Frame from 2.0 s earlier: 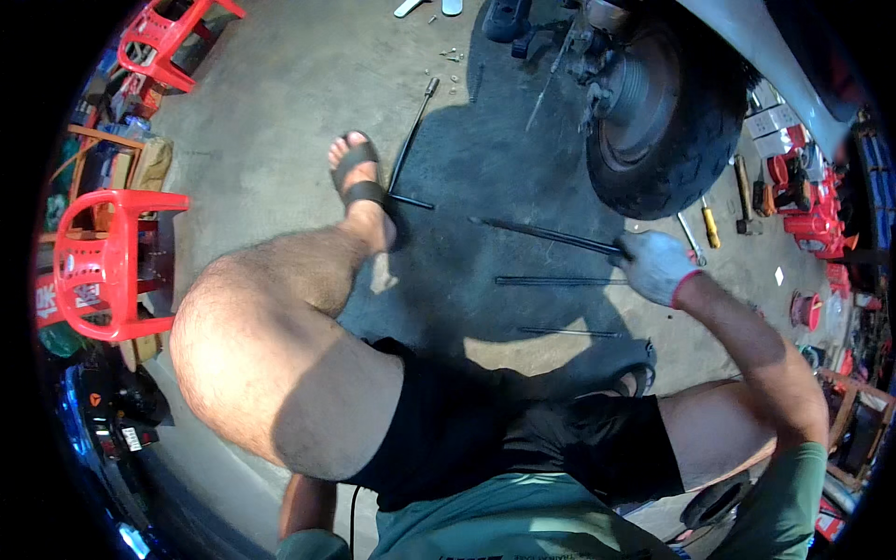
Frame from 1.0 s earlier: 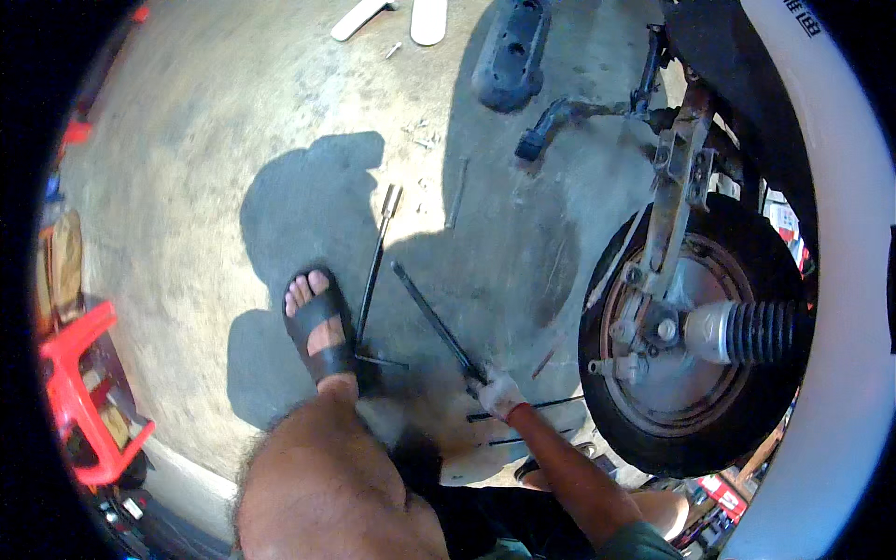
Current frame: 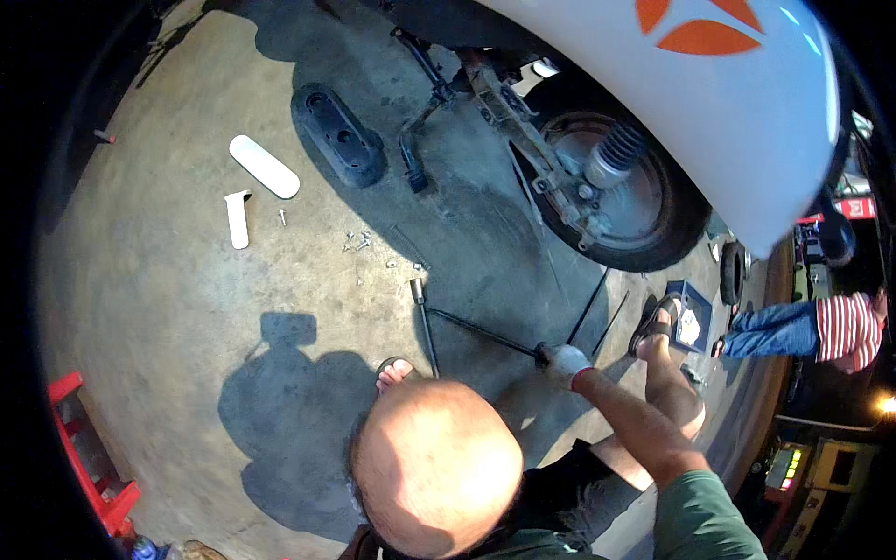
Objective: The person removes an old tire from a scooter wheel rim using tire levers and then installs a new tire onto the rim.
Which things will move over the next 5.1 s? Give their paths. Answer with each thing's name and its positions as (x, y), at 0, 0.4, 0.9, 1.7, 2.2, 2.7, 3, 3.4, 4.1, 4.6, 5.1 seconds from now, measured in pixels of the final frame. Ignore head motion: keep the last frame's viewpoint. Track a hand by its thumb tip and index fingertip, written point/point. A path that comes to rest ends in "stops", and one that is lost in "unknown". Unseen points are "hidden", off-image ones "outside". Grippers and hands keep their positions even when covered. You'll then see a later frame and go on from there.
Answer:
long dark steel tire lever: (490, 335) (596, 363) (668, 352) (529, 362) stops
scooter wheel with black tire: (613, 175) (613, 175) (613, 175) (619, 209) (624, 214) (624, 214) (632, 221) (628, 219) stops
left hand: (360, 457)/(356, 449) (326, 429)/(324, 421) (243, 334)/(242, 314) (643, 196)/(651, 170) (667, 206)/(685, 179) (672, 206)/(690, 178) (678, 207)/(695, 179) (678, 210)/(696, 182) (678, 210)/(696, 182) stops
right hand: (541, 366)/(544, 359) (636, 389)/(635, 378) (678, 388)/(675, 380) (573, 343)/(571, 347) (664, 246)/(696, 222) (637, 279)/(653, 257) (634, 305)/(646, 292) (667, 262)/(692, 246) (662, 235)/(693, 225) stops

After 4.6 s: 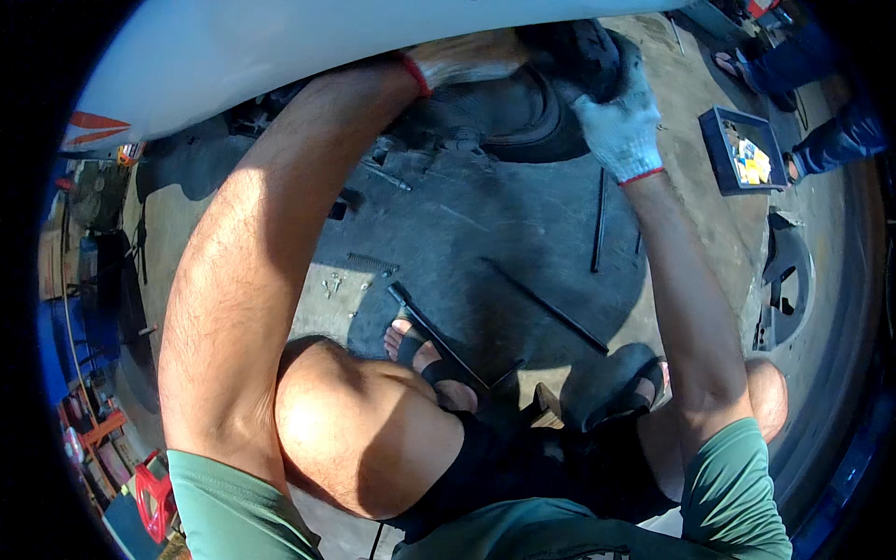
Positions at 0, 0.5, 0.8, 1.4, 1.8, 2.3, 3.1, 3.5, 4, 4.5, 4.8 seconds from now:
long dark steel tire lever: (547, 305) (547, 305) (547, 305) (547, 305) (547, 305) (543, 297) (609, 282) (598, 260) (562, 253) (626, 240) (605, 243)
left hand: (546, 33)/outside (557, 30)/outside (558, 30)/outside (567, 39)/outside (554, 48)/(543, 5) (545, 59)/(533, 11) (544, 62)/outside (552, 64)/outside (541, 57)/outside (518, 51)/outside (522, 54)/outside
right hand: (559, 79)/(596, 37) (562, 78)/(595, 44) (565, 80)/(600, 42) (553, 97)/(579, 34) (562, 107)/(594, 49) (576, 339)/(582, 327) (627, 390)/(632, 356) (600, 367)/(614, 331) (546, 352)/(561, 322) (656, 342)/(656, 312) (617, 353)/(621, 323)

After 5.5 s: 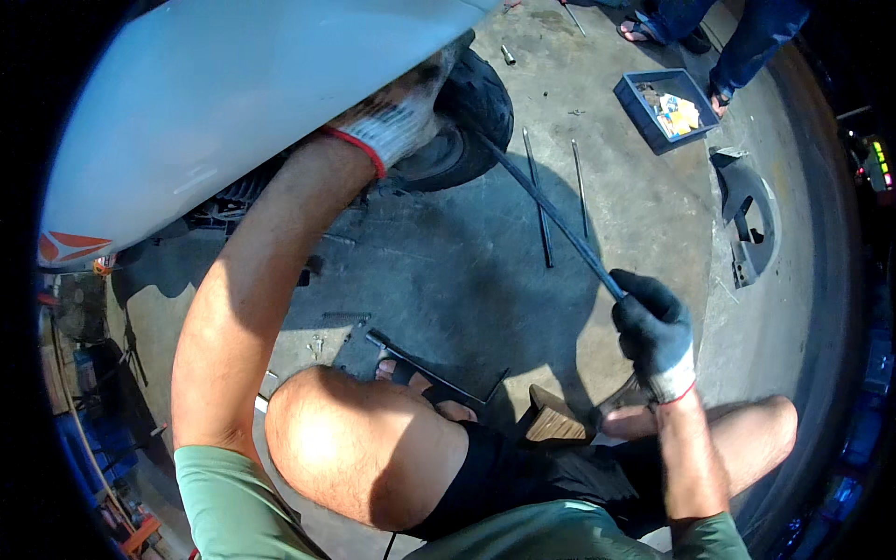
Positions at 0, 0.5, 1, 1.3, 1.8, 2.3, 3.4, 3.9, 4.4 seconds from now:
long dark steel tire lever: (556, 217) (593, 176) (525, 239) (517, 233) (577, 163) (583, 172) (558, 226) (519, 249) (580, 194)
scooter wheel with black tire: (441, 126) (442, 119) (459, 118) (443, 113) (437, 111) (442, 107) (451, 112) (459, 119) (443, 115)
left hand: (415, 110)/(432, 41) (429, 100)/(447, 33) (443, 98)/(448, 45) (400, 80)/(404, 29) (416, 81)/(430, 26) (419, 85)/(442, 31) (433, 94)/(444, 33) (450, 102)/(471, 50) (421, 78)/(428, 30)
right hand: (625, 302)/(617, 278) (672, 246)/(655, 231) (565, 346)/(566, 322) (567, 340)/(565, 310) (672, 232)/(657, 216) (676, 235)/(659, 219) (620, 310)/(613, 291) (555, 344)/(557, 324) (666, 260)/(650, 245)

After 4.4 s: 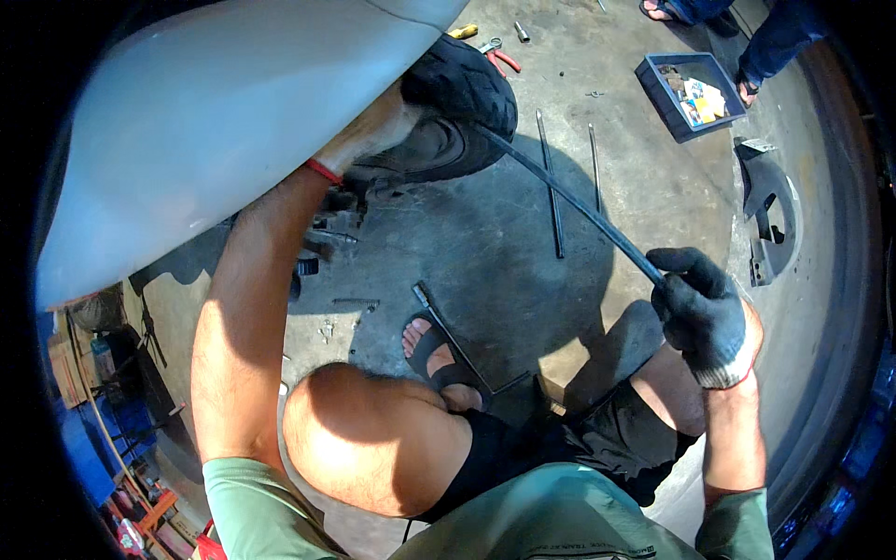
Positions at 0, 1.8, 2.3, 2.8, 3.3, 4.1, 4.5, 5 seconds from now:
long dark steel tire lever: (581, 207) (544, 281) (544, 281) (544, 281) (544, 281) (544, 281) (528, 292) (547, 299)
scooter wheel with black tire: (437, 115) (424, 100) (430, 101) (421, 84) (437, 87) (444, 98) (424, 110) (445, 118)
left hand: (411, 75)/(416, 23) (405, 96)/(389, 25) (418, 98)/(419, 39) (391, 84)/(395, 31) (420, 92)/(426, 25) (417, 104)/(409, 22) (364, 97)/(323, 63) (430, 98)/(470, 23)
right hand: (669, 284)/(655, 262) (450, 127)/(498, 63) (473, 138)/(497, 85) (450, 121)/(484, 58) (461, 119)/(482, 71) (509, 187)/(526, 149) (552, 319)/(556, 308) (567, 343)/(559, 318)

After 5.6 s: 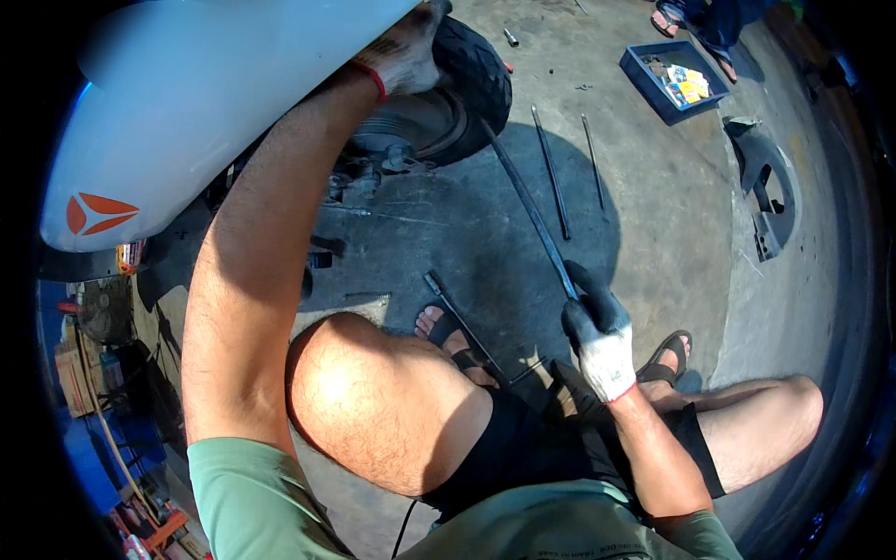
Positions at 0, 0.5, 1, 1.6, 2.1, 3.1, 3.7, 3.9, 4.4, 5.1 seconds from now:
long dark steel tire lever: (535, 217) (516, 213) (511, 215) (509, 204) (530, 191) (573, 153) (516, 197) (519, 195) (573, 157) (541, 174)
scooter wheel with black tire: (434, 98) (434, 97) (436, 97) (439, 95) (441, 87) (439, 90) (442, 84) (441, 84) (450, 78) (430, 71)
left hand: (442, 52)/(432, 1) (439, 58)/(436, 8) (431, 58)/(433, 10) (391, 56)/(406, 11) (433, 70)/(419, 18) (421, 30)/(404, 18) (425, 44)/(412, 17) (426, 62)/(414, 18) (415, 62)/(416, 10) (429, 61)/(429, 8)
right hand: (571, 308)/(572, 273) (550, 305)/(552, 268) (540, 311)/(545, 275) (528, 299)/(536, 269) (567, 284)/(565, 259) (657, 247)/(634, 214) (544, 307)/(551, 280) (552, 301)/(556, 274) (647, 232)/(637, 222) (626, 257)/(624, 239)

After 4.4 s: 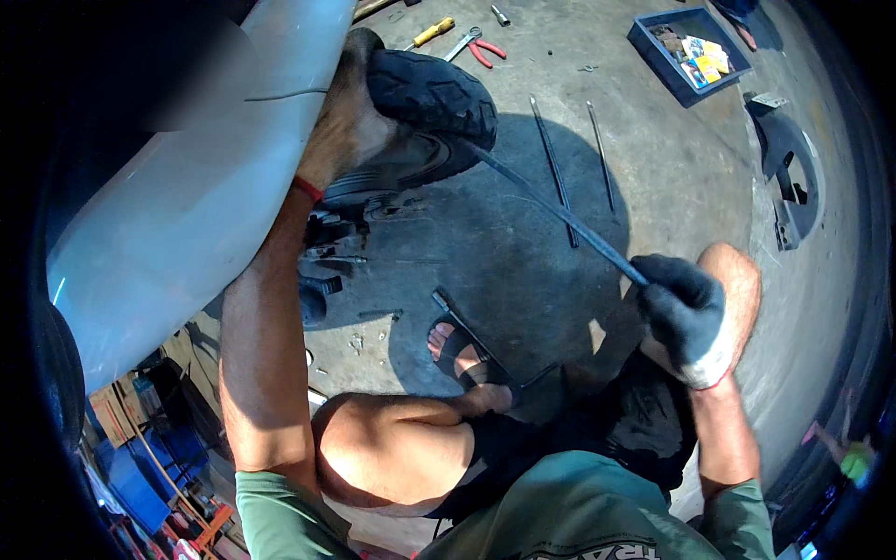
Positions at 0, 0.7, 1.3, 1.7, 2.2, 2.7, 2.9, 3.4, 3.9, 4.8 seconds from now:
long dark steel tire lever: (567, 217) (528, 240) (549, 230) (587, 163) (562, 217) (540, 229) (573, 201) (552, 215) (558, 204) (505, 238)
scooter wheel with black tire: (417, 118) (390, 119) (422, 111) (421, 110) (422, 107) (413, 104) (429, 105) (417, 106) (414, 106) (423, 104)
left hand: (371, 105)/(359, 40) (386, 106)/(371, 35) (388, 109)/(371, 30) (386, 103)/(366, 24) (395, 114)/(374, 40) (384, 103)/(369, 32) (400, 105)/(383, 36) (393, 110)/(368, 41) (375, 111)/(353, 47) (392, 98)/(363, 37)
right hand: (649, 293)/(640, 274) (624, 317)/(624, 292) (620, 320)/(623, 295) (688, 205)/(676, 195) (648, 289)/(643, 270) (623, 317)/(621, 298) (663, 267)/(653, 252) (637, 288)/(631, 271) (650, 263)/(641, 250) (565, 345)/(561, 324)

